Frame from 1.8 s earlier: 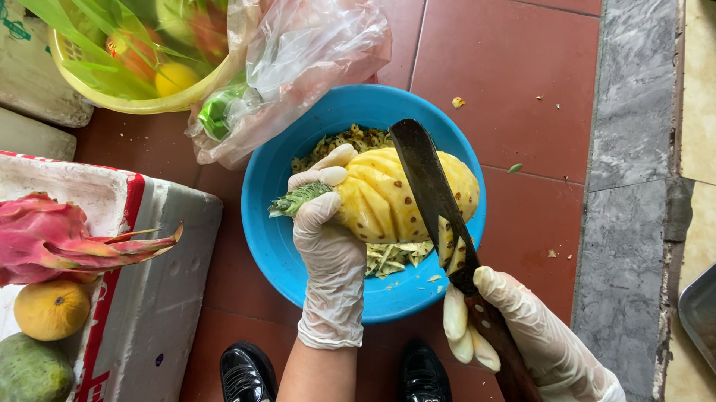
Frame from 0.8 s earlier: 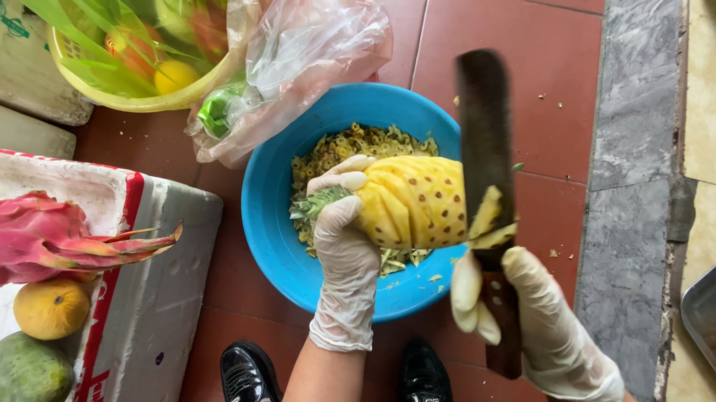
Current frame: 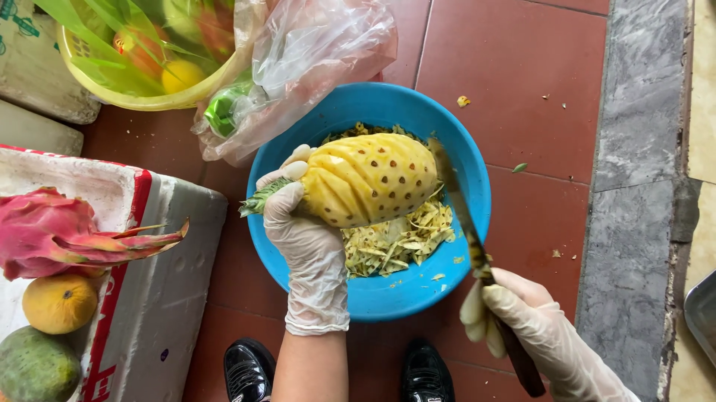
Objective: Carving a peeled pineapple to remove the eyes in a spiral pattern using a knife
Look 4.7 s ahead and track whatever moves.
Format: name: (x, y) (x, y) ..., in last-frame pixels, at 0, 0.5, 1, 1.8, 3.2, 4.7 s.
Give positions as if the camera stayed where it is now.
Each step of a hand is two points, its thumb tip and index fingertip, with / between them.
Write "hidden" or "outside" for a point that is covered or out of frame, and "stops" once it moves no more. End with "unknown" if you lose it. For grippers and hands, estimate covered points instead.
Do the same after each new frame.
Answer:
peeled yellow pineapple: (364, 180) (374, 186) (382, 185) (391, 184) (393, 190) (378, 191)
wooden-handled knife: (480, 264) (426, 260) (424, 257) (426, 254) (461, 247) (436, 261)
left hand: (300, 190)/(292, 170) (301, 200)/(289, 177) (312, 207)/(312, 180) (314, 216)/(311, 175) (330, 193)/(330, 170) (311, 197)/(310, 182)
right hand: (486, 284)/(470, 319) (427, 286)/(441, 305) (424, 284)/(435, 306) (430, 291)/(438, 317) (480, 242)/(446, 309) (435, 285)/(452, 306)

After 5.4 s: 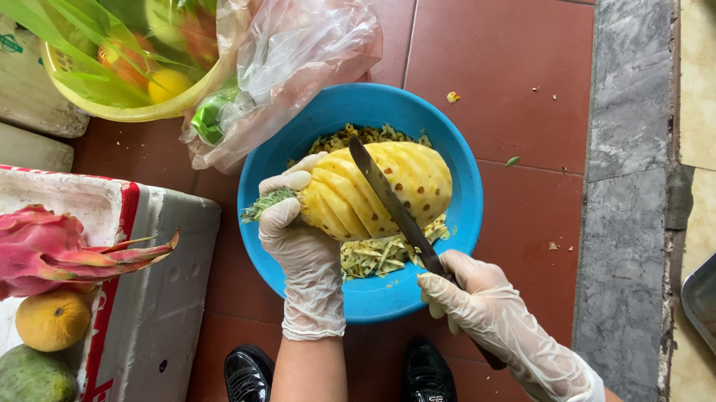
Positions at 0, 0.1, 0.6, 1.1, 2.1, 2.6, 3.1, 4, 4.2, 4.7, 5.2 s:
peeled yellow pineapple: (368, 191) (367, 192) (386, 195) (373, 194) (382, 197) (386, 205) (358, 194) (344, 187) (346, 187) (353, 189) (363, 186)
wooden-handled knife: (425, 252) (424, 253) (424, 231) (456, 252) (453, 244) (446, 236) (457, 242) (431, 245) (432, 246) (427, 242) (425, 232)
left hand: (296, 210)/(301, 186) (293, 210)/(298, 185) (313, 207)/(319, 182) (304, 199)/(305, 183) (313, 206)/(314, 180) (321, 222)/(321, 192) (298, 206)/(294, 186) (265, 194)/(265, 183) (265, 185)/(265, 173) (274, 190)/(277, 172) (279, 203)/(286, 182)
right hand: (422, 275)/(442, 298) (422, 278)/(437, 301) (420, 271)/(441, 283) (472, 254)/(444, 312) (470, 244)/(444, 307) (461, 235)/(434, 303) (468, 253)/(448, 303) (432, 271)/(445, 275) (432, 270)/(451, 283) (424, 264)/(440, 282) (425, 254)/(425, 282)

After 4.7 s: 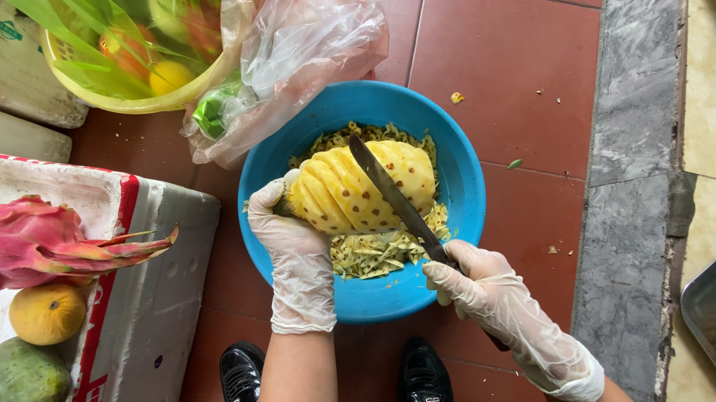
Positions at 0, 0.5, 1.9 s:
peeled yellow pineapple: (358, 188) (368, 184) (375, 195)
wooden-handled knife: (430, 242) (429, 232) (455, 236)
left hand: (278, 186)/(282, 167) (283, 199)/(291, 178) (306, 190)/(301, 179)
right hand: (427, 264)/(442, 283) (429, 255)/(428, 283) (466, 244)/(441, 298)

